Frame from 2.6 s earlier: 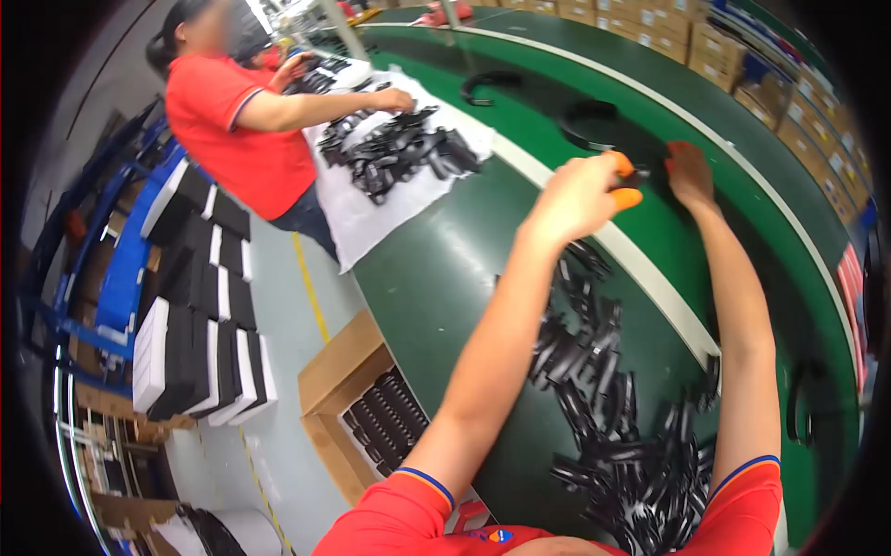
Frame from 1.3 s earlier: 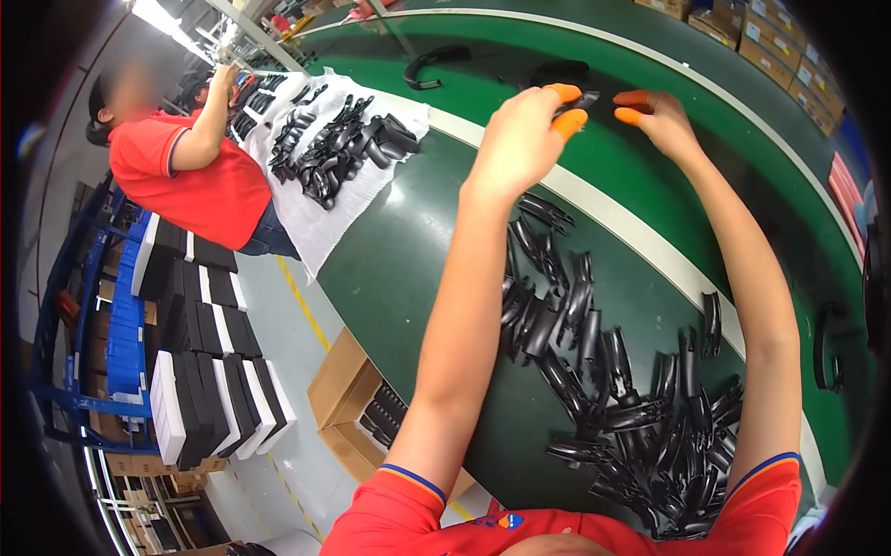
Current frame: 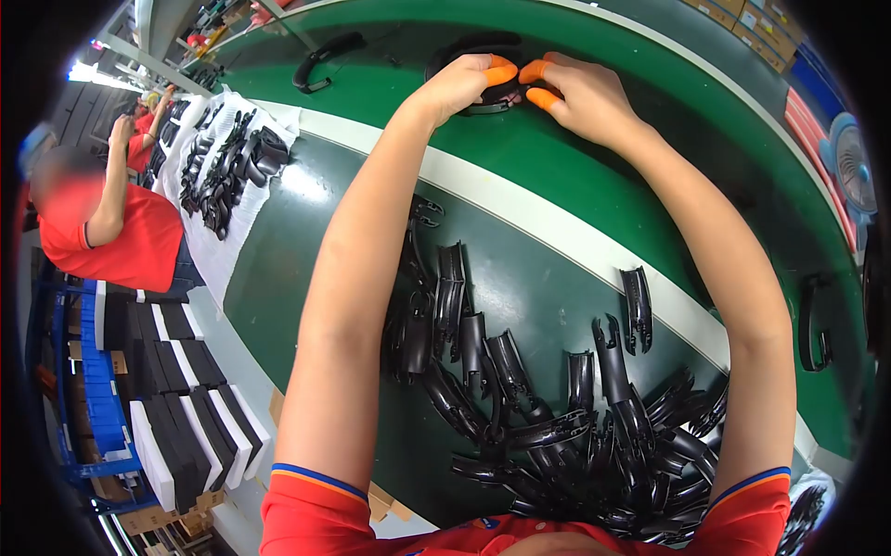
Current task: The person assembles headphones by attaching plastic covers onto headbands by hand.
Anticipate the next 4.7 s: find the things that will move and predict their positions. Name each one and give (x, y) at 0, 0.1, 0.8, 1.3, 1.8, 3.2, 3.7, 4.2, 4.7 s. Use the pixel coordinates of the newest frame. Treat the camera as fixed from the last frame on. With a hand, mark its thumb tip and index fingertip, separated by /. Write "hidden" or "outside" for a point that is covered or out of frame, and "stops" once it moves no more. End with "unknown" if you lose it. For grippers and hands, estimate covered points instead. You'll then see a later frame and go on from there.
black headphone headband: (466, 51) (466, 51) (503, 68) (512, 79) (524, 96) (506, 117) (480, 124) stops
curved black plastic cover: (498, 86) (503, 85) (539, 75) (546, 101) (527, 117) hidden (491, 144) (491, 144) hidden
curved black plastic cover: (425, 210) (425, 210) (425, 210) (425, 210) (425, 210) (385, 99) (364, 57) (360, 57) (400, 61)
left hand: (505, 71)/(515, 71) (503, 65)/(514, 67) (514, 96)/(513, 85) (521, 115)/(512, 81) (517, 128)/(517, 89) (377, 110)/(370, 106) (352, 71)/(361, 64) (359, 71)/(358, 58) (390, 70)/(394, 56)
right hand: (539, 96)/(532, 79) (538, 97)/(530, 80) (546, 91)/(530, 74) (539, 100)/(527, 57) (555, 120)/(529, 78) (659, 167)/(613, 130) (498, 70)/(492, 62) (457, 20)/(456, 10) (424, 92)/(422, 76)

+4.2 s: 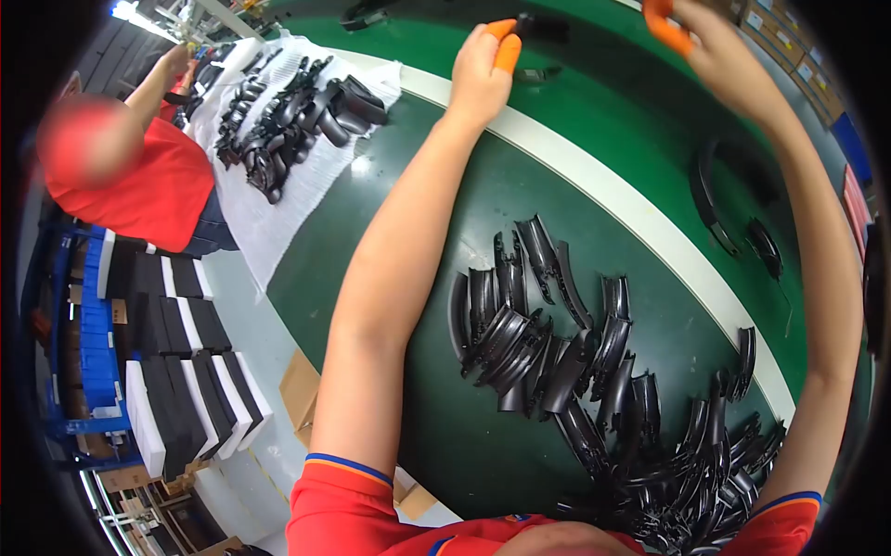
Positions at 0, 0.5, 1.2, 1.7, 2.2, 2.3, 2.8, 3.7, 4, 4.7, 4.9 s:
black headphone headband: (540, 31) (555, 36) (574, 43) (552, 54) (543, 54) (542, 55) (542, 59) (540, 54) (538, 54) (570, 63) (573, 70)
curved black plastic cover: (515, 28) (555, 48) (560, 59) (565, 79) (581, 96) (582, 98) (582, 103) (567, 90) (564, 91) (609, 133) (622, 134)
left hand: (515, 44)/(513, 29) (549, 56)/(552, 41) (573, 75)/(554, 56) (575, 96)/(561, 79) (579, 109)/(569, 92) (581, 110)/(571, 93) (581, 118)/(569, 102) (578, 104)/(565, 86) (581, 106)/(567, 84) (595, 133)/(599, 85) (603, 137)/(610, 78)
right hand: (663, 43)/(659, 30) (575, 93)/(573, 74) (599, 78)/(588, 56) (589, 79)/(560, 38) (605, 94)/(572, 45) (601, 96)/(573, 54) (610, 100)/(570, 59) (600, 83)/(560, 51) (601, 88)/(573, 63) (638, 150)/(644, 137) (656, 163)/(656, 124)

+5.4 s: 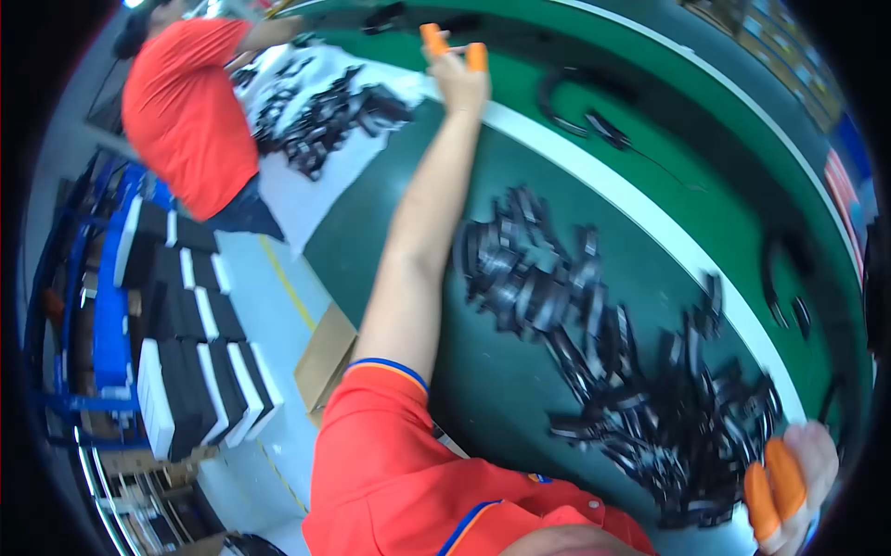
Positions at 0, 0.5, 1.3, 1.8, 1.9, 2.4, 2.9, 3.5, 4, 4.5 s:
curved black plastic cover: hidden hidden (488, 280) (488, 280) (488, 280) (488, 280) (488, 280) (446, 286) (434, 332) (293, 412)
left hand: (480, 51)/(435, 32) (431, 143)/(423, 120) (464, 198)/(468, 175) (424, 191)/(393, 193) (428, 192)/(397, 196) (442, 191)/(402, 195) (453, 229)/(455, 215) (435, 258)/(441, 236) (436, 292)/(422, 281) (420, 295)/(403, 296)

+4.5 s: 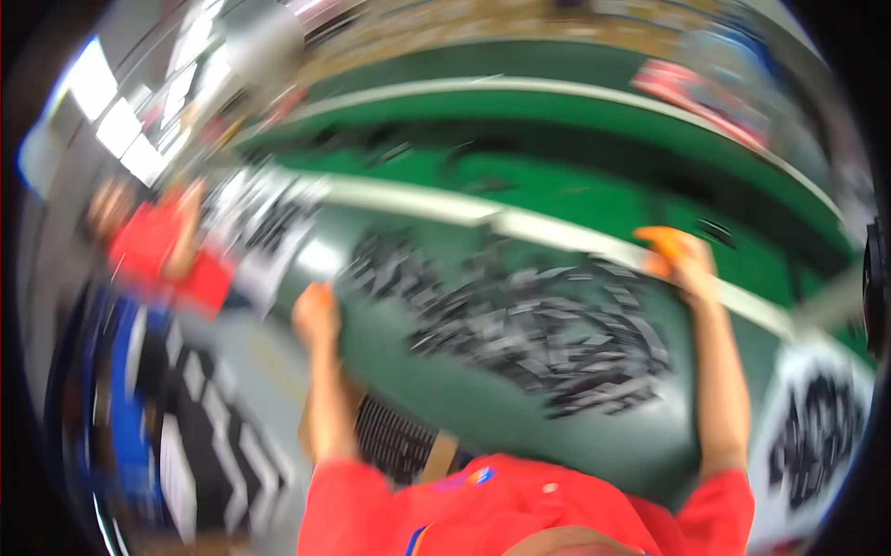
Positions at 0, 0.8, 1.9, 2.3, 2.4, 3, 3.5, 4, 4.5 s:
black headphone headband: (332, 160) (332, 160) (332, 160) (332, 160) (332, 160) (332, 160) (332, 160) (415, 125) (430, 137)
curved black plastic cover: (255, 315) (133, 358) (309, 268) (320, 185) (321, 170) (317, 159) (405, 143) (447, 142) (443, 142)
left hand: (327, 289)/(321, 295) (129, 353)/(138, 334) (307, 255)/(310, 252) (322, 179)/(332, 169) (327, 161)/(336, 149) (323, 148)/(333, 140) (407, 146)/(415, 139) (452, 142)/(460, 137) (453, 156)/(457, 145)
right hand: (667, 240)/(648, 241) (717, 289)/(711, 291) (682, 50)/(658, 42) (496, 144)/(492, 138) (495, 128)/(492, 115) (460, 81)/(454, 83) (472, 148)/(466, 136) stops

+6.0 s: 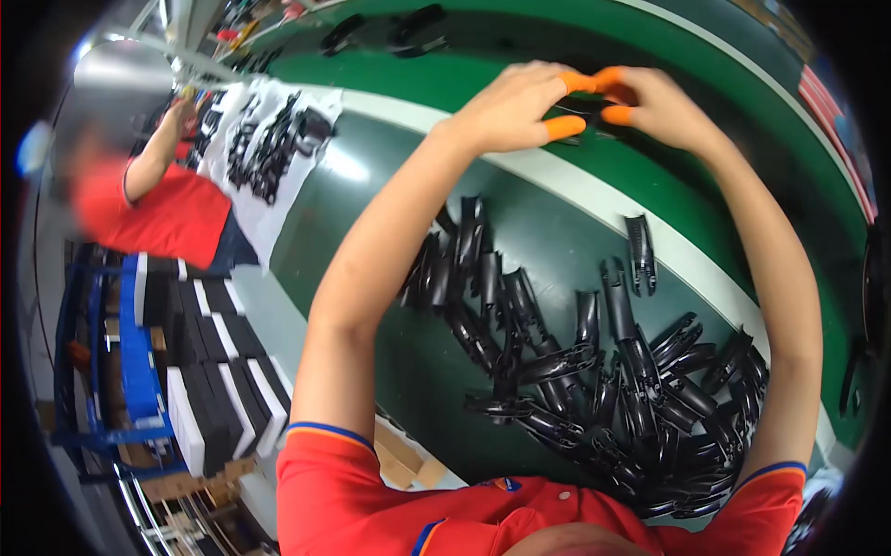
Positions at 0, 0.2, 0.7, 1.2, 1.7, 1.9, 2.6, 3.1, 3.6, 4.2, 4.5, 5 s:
black headphone headband: (564, 100) (537, 88) (551, 92) (649, 111) stops
black headphone headband: (415, 29) (415, 29) (415, 29) (415, 29) (415, 29) (417, 33) (425, 51) (432, 51) (446, 52) (465, 53) (470, 50) (462, 35)
curved black plastic cover: (585, 106) (631, 120) (663, 128) hidden hidden hidden hidden hidden hidden hidden hidden (769, 197)
curved black plastic cover: (444, 218) (444, 218) (410, 190) (430, 56) (442, 31) (411, 26) (459, 52) (463, 56) (465, 69) (466, 69) (483, 70) (510, 84)
left hand: (573, 122)/(574, 79) (441, 131)/(442, 102) (413, 185)/(413, 171) (424, 63)/(428, 57) (455, 39)/(451, 30) (433, 30)/(432, 18) (475, 51)/(486, 34) (491, 62)/(489, 46) (503, 78)/(493, 56) (505, 86)/(492, 56) (498, 97)/(498, 50) (512, 98)/(494, 90)
right hand: (617, 114)/(602, 88) (662, 128)/(652, 106) (711, 162)/(702, 134) (546, 51)/(549, 39) (500, 28)/(509, 18) (474, 48)/(480, 37) (497, 53)/(490, 36) (508, 57)/(503, 39) (511, 62)/(490, 31) (523, 58)/(480, 33) (549, 69)/(527, 40) (566, 108)/(551, 79)

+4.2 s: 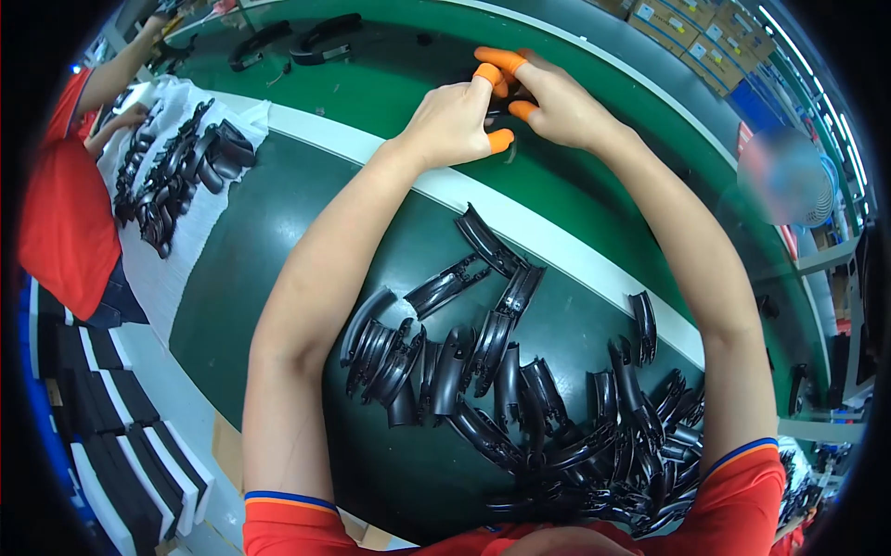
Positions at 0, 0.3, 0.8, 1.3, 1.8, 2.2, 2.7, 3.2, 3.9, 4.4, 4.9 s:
black headphone headband: (480, 86) (509, 87) (517, 65) (503, 77) (518, 125) stops
black headphone headband: (320, 38) (320, 38) (320, 38) (320, 38) (320, 38) (320, 38) (320, 38) (320, 38) (320, 38) (429, 51) (425, 68)
curved black plastic cover: (504, 111) (551, 125) (603, 162) (619, 196) (619, 196) (619, 196) (619, 196) (619, 196) (619, 196) hidden hidden
curved black plastic cover: (487, 240) (487, 240) (487, 240) (487, 240) (487, 240) (487, 240) (482, 243) (434, 61) (381, 39) (436, 71) (454, 85)
left hand: (502, 135)/(491, 96) (495, 148)/(509, 91) (515, 152)/(497, 139) (498, 106)/(500, 79) (469, 104)/(468, 95) (398, 83)/(394, 68) (485, 230)/(492, 206) (416, 59)/(428, 59) (382, 42)/(379, 34) (418, 77)/(425, 62) (452, 95)/(452, 78)
right hand: (526, 106)/(488, 65) (568, 129)/(550, 90) (580, 177)/(570, 141) (700, 101)/(716, 72) (716, 425)/(716, 386) (677, 303)/(665, 272) (501, 66)/(498, 50) (484, 57)/(493, 51) (504, 34)/(495, 15) (476, 99)/(475, 86) (473, 82)/(470, 64)

